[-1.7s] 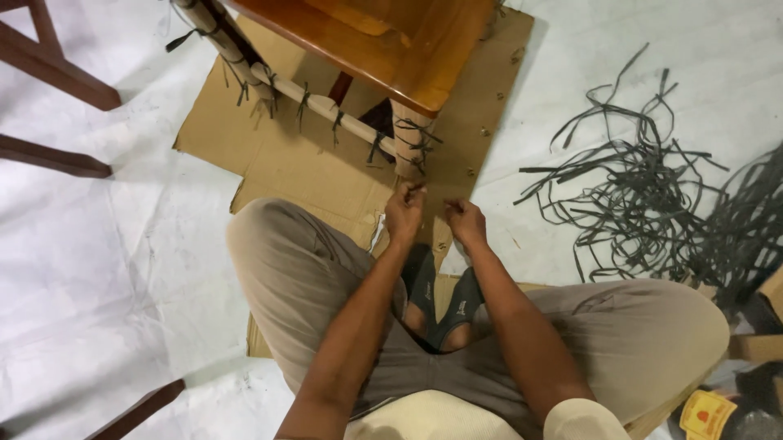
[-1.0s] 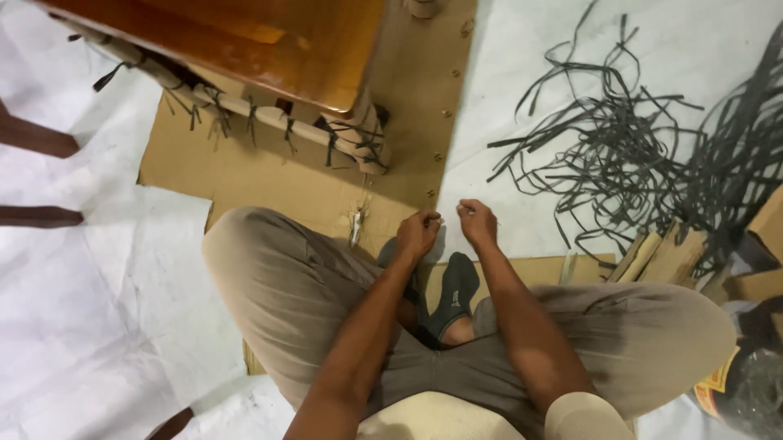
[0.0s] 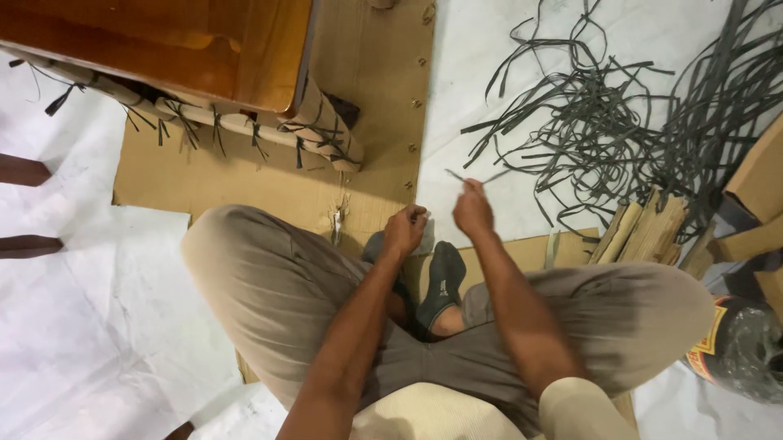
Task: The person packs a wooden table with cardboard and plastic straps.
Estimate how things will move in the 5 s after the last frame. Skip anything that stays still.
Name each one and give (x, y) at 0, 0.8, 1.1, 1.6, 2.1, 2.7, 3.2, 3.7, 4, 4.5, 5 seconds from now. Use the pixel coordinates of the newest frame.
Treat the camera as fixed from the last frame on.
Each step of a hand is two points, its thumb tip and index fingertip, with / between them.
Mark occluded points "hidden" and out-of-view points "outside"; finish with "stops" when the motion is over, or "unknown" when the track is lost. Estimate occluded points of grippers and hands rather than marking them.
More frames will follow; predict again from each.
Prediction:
short black plastic strap: (475, 183) (407, 191) (405, 198) (409, 196) (404, 183) (395, 192) (388, 192) (370, 200) (370, 197) (372, 161) (353, 142)
left hand: (425, 215)/(423, 211) (379, 192)/(387, 198) (390, 197)/(397, 203) (410, 213)/(415, 217) (414, 213)/(416, 215) (384, 193)/(385, 183) (379, 186)/(379, 191) (360, 197)/(362, 201) (359, 192)/(360, 197) (337, 168)/(334, 170) (315, 143)/(314, 137)
right hand: (462, 196)/(464, 186) (435, 192)/(435, 186) (427, 185)/(421, 181) (416, 178)/(414, 170) (407, 176)/(403, 171) (393, 177)/(390, 176) (385, 181)/(387, 184) (368, 192)/(375, 194) (369, 193)/(375, 196) (414, 149)/(414, 151) (381, 116)/(376, 112)

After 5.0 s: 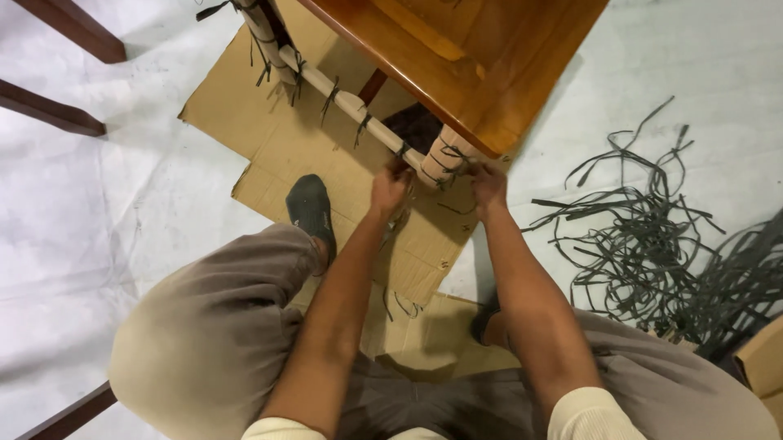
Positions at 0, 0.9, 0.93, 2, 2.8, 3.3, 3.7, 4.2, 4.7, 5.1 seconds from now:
short black plastic strap: (440, 183) (435, 197) (436, 197) (418, 186) (421, 200) stops
left hand: (409, 170)/(408, 162) (406, 180)/(415, 169) (406, 180)/(412, 168) (413, 196)/(416, 197) (426, 201)/(427, 204) (428, 204)/(428, 206) (423, 207)/(426, 206) (421, 217)/(425, 214) (417, 201)/(417, 197) (411, 197)/(415, 197)
right hand: (475, 170)/(472, 164) (445, 164)/(443, 148) (445, 164)/(443, 149) (448, 191)/(446, 195) (430, 213)/(429, 219) (428, 216)/(436, 209) (433, 211)/(435, 205) (435, 208)/(431, 196) stops

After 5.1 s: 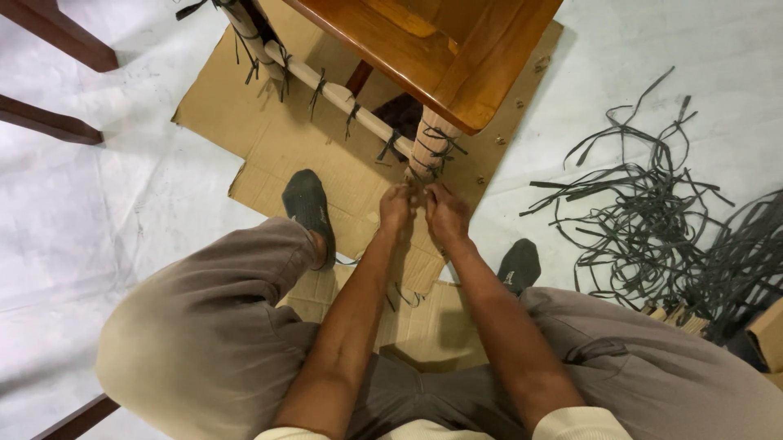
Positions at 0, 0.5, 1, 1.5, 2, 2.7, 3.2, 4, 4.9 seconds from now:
right hand: (428, 191)/(427, 187) (428, 188)/(431, 186) (426, 190)/(429, 186) (425, 200)/(423, 186) (427, 198)/(432, 192) (442, 183)/(445, 182) (439, 189)/(435, 176) (437, 181)/(431, 181) (438, 187)/(433, 182)

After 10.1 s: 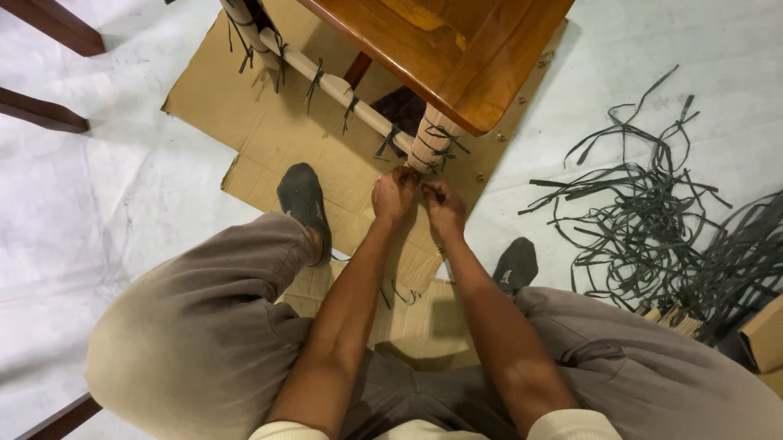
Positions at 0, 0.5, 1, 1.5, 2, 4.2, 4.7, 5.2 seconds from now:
glossy wooden table with wrapped legs: (427, 44) (427, 44) (427, 44) (427, 44) (427, 44) outside outside outside
short black plastic strap: (420, 176) (421, 176) (421, 180) (431, 188) (367, 107) stops
left hand: (412, 174)/(411, 172) (411, 170)/(407, 171) (417, 181)/(417, 179) (408, 169)/(404, 169) (371, 179)/(357, 177) unknown
right hand: (426, 188)/(428, 184) (433, 190)/(435, 186) (426, 193)/(430, 192) (423, 210)/(427, 212) (438, 227)/(441, 222) outside unknown

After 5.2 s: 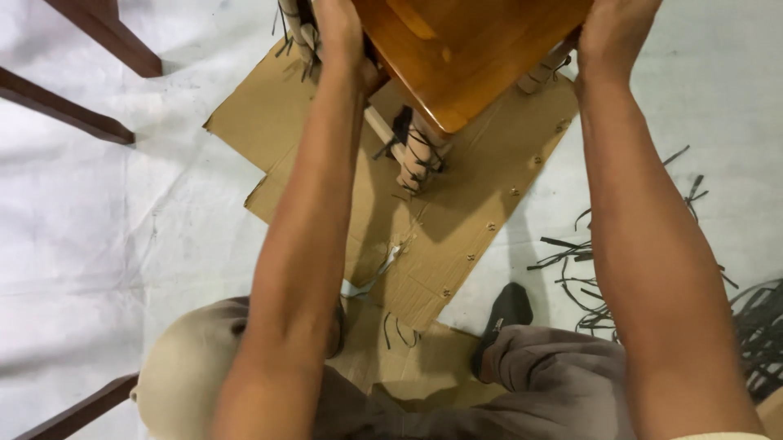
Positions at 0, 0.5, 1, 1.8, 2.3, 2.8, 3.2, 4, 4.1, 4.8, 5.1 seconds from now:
glossy wooden table with wrapped legs: (455, 37) (441, 38) (445, 57) (447, 77) (453, 84) (449, 88) (486, 78) (526, 59) (526, 62) (553, 54) (555, 57)
large flat cardboard sheet: (385, 189) (385, 189) (385, 189) (385, 189) (371, 215) (375, 228) (388, 242) (440, 225) (440, 224) stops
left hand: outside (362, 26)/(369, 14) (310, 118)/(318, 99) (319, 249)/(288, 266) (335, 248)/(329, 244) (338, 247)/(317, 236) (340, 224)/(324, 209) (342, 141)/(346, 132) (340, 142)/(346, 132) (315, 122)/(339, 138) (408, 210)/(417, 234)
right hand: outside outside outside outside outside outside (711, 15)/outside (732, 129)/(747, 121) (730, 136)/(743, 130) (764, 153)/(775, 145) (781, 146)/outside

